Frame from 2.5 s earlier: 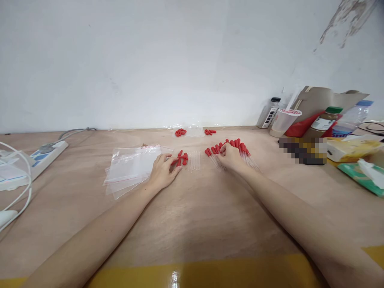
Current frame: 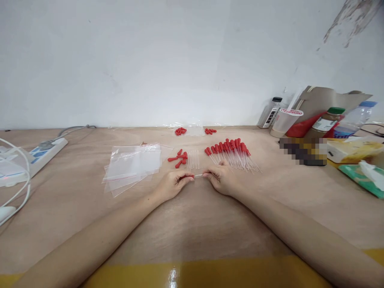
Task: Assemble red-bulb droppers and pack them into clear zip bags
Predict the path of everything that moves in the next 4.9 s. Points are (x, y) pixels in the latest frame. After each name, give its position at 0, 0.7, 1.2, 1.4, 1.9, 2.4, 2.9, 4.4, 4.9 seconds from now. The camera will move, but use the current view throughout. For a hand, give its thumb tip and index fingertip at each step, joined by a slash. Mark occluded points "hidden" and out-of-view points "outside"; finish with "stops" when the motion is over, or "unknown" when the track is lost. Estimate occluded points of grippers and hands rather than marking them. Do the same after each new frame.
red rubber bulb: (190, 175) (188, 178) (222, 140) (227, 142) hidden hidden hidden hidden hidden
clear dropper tube: (200, 175) (198, 177) (228, 149) hidden hidden hidden hidden hidden hidden
red rubber bulb: (178, 165) (178, 165) (178, 165) (178, 165) (177, 161) (175, 162) (185, 169) (186, 181) (187, 176)
clear dropper tube: hidden hidden hidden hidden hidden hidden (199, 169) (197, 180) (196, 177)
left hand: (193, 179)/(196, 178) (193, 183)/(195, 178) (183, 166)/(178, 164) (182, 167)/(178, 167) (176, 164)/(180, 160) (177, 164)/(182, 157) (189, 171)/(190, 167) (195, 182)/(193, 181) (195, 179)/(190, 175)
right hand: (205, 174)/(204, 178) (200, 176)/(202, 182) (225, 150)/(226, 153) (225, 149)/(225, 150) (208, 153)/(210, 153) (202, 160)/(203, 156) (207, 173)/(201, 173) (201, 180)/(199, 184) (199, 180)/(195, 181)

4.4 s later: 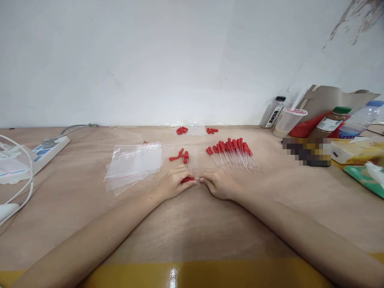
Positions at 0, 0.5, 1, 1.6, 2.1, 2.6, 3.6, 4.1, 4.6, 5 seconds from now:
red rubber bulb: (188, 180) (188, 175) (230, 141) hidden hidden hidden hidden hidden hidden hidden
red rubber bulb: (172, 159) (172, 159) (172, 159) (175, 158) (177, 159) (177, 161) (193, 175) (191, 179) (193, 179) (219, 138)
clear dropper tube: hidden hidden hidden hidden hidden (198, 157) (201, 175) (200, 178) (199, 180) (226, 149)
left hand: (197, 181)/(195, 180) (196, 179)/(192, 174) (176, 161)/(178, 157) (175, 160)/(179, 159) (177, 162)/(180, 160) (180, 163)/(182, 159) (194, 175)/(196, 176) (195, 181)/(195, 181) (195, 182)/(198, 180) (188, 170)/(190, 160)
right hand: (202, 180)/(200, 183) (201, 180)/(197, 181) (233, 147)/(230, 143) (222, 152)/(221, 151) (192, 156)/(198, 149) (196, 153)/(197, 155) (208, 176)/(203, 176) (207, 178)/(204, 181) (202, 180)/(202, 183) (227, 152)/(224, 153)

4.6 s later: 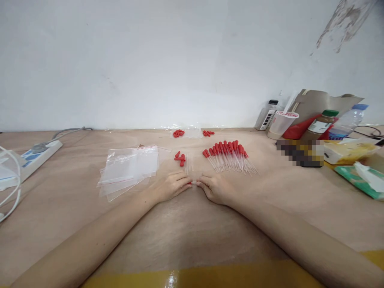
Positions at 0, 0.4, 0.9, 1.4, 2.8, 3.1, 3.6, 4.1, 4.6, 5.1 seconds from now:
red rubber bulb: (189, 183) (214, 141) (226, 145) hidden hidden hidden hidden hidden hidden hidden
clear dropper tube: (196, 183) (222, 152) (230, 156) hidden hidden hidden hidden hidden hidden hidden
red rubber bulb: (182, 164) (181, 165) (180, 166) (180, 167) (187, 172) (188, 175) (187, 178) (189, 178) (211, 146) hidden
clear dropper tube: hidden hidden hidden hidden (197, 173) (197, 176) (197, 178) (198, 178) (217, 154) hidden
left hand: (191, 186)/(195, 183) (184, 173)/(187, 164) (185, 173)/(188, 165) (184, 173)/(185, 169) (187, 174)/(192, 173) (189, 176)/(192, 177) (191, 180)/(193, 181) (193, 181)/(195, 180) (183, 170)/(185, 163) (179, 167)/(178, 168)
right hand: (199, 183)/(198, 187) (223, 155)/(220, 155) (227, 154)/(229, 156) (201, 162)/(202, 161) (206, 176)/(201, 176) (206, 178)/(199, 178) (205, 177)/(201, 180) (201, 179)/(200, 182) (214, 153)/(214, 151) (202, 157)/(203, 157)

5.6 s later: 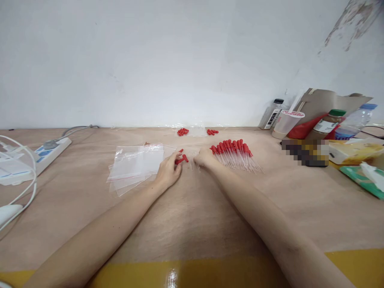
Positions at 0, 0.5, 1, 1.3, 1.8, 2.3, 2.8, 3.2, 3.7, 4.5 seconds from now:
red rubber bulb: (179, 161) (189, 165) (193, 169) (195, 171) (195, 177) (193, 180) (200, 161) (219, 142) hidden hidden
clear dropper tube: (196, 161) (209, 158) (202, 169) (201, 170) (201, 176) (201, 179) (209, 168) (223, 150) hidden hidden
red rubber bulb: (185, 158) (185, 158) (185, 158) (185, 158) (185, 158) (185, 158) (185, 158) (185, 158) (186, 158) (190, 167)
left hand: (180, 164)/(183, 155) (191, 168)/(192, 165) (194, 171)/(198, 169) (195, 173)/(198, 174) (197, 178)/(198, 180) (198, 182)/(202, 181) (190, 168)/(191, 157) (186, 168)/(185, 161) (181, 163)/(186, 159) (190, 172)/(190, 169)
right hand: (196, 160)/(197, 157) (214, 163)/(209, 160) (209, 172)/(202, 169) (209, 173)/(200, 170) (214, 174)/(203, 174) (205, 179)/(202, 182) (211, 169)/(210, 174) (220, 150)/(221, 148) (203, 158)/(204, 155) (210, 168)/(204, 166)

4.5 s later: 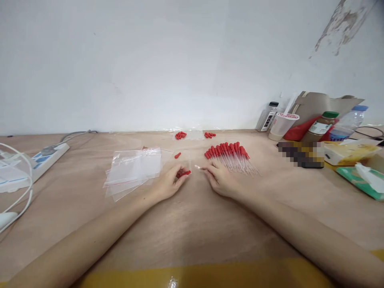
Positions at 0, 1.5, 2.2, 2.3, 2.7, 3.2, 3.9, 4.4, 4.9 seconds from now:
red rubber bulb: (186, 172) (186, 183) (189, 178) (191, 175) (219, 144) hidden hidden hidden hidden
clear dropper tube: (199, 168) (197, 184) (196, 179) (201, 177) (224, 152) hidden hidden hidden hidden
red rubber bulb: (178, 155) (178, 155) (178, 155) (178, 155) (178, 155) (177, 156) (185, 168) (189, 174) (190, 181)
clear dropper tube: hidden (195, 166) (195, 166) (195, 166) (195, 166) (195, 166) (199, 165) (199, 174) (200, 179)
left hand: (187, 176)/(187, 174) (193, 186)/(193, 187) (192, 182)/(194, 178) (189, 180)/(191, 170) (182, 177)/(185, 176) (180, 169)/(181, 165) (188, 169)/(188, 168) (191, 176)/(194, 176) (192, 181)/(195, 183)
right hand: (206, 172)/(201, 170) (203, 183)/(198, 185) (199, 182)/(198, 185) (204, 177)/(203, 181) (222, 152)/(222, 149) (199, 162)/(200, 158) (206, 169)/(202, 170) (206, 178)/(202, 178) (206, 178)/(202, 180)

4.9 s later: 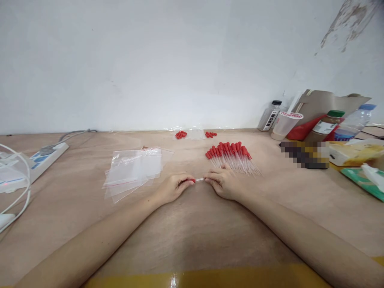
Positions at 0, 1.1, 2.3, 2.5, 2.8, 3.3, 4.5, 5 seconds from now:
red rubber bulb: (191, 182) (192, 172) hidden hidden hidden hidden hidden hidden
clear zip bag: (134, 166) (134, 166) (134, 166) (134, 166) (134, 166) (129, 167) (180, 196) (193, 202)
left hand: (193, 182)/(196, 184) (188, 175)/(191, 165) (183, 194)/(187, 177) (181, 196)/(185, 182) (150, 169)/(149, 163) (132, 173)/(131, 178) (181, 206)/(184, 188) (191, 216)/(202, 194)
right hand: (207, 179)/(203, 180) (208, 177)/(207, 180) (217, 199)/(206, 182) (217, 199)/(208, 182) (220, 192)/(212, 186) (222, 188)/(216, 188) (208, 161)/(209, 158) (218, 160)/(220, 146)

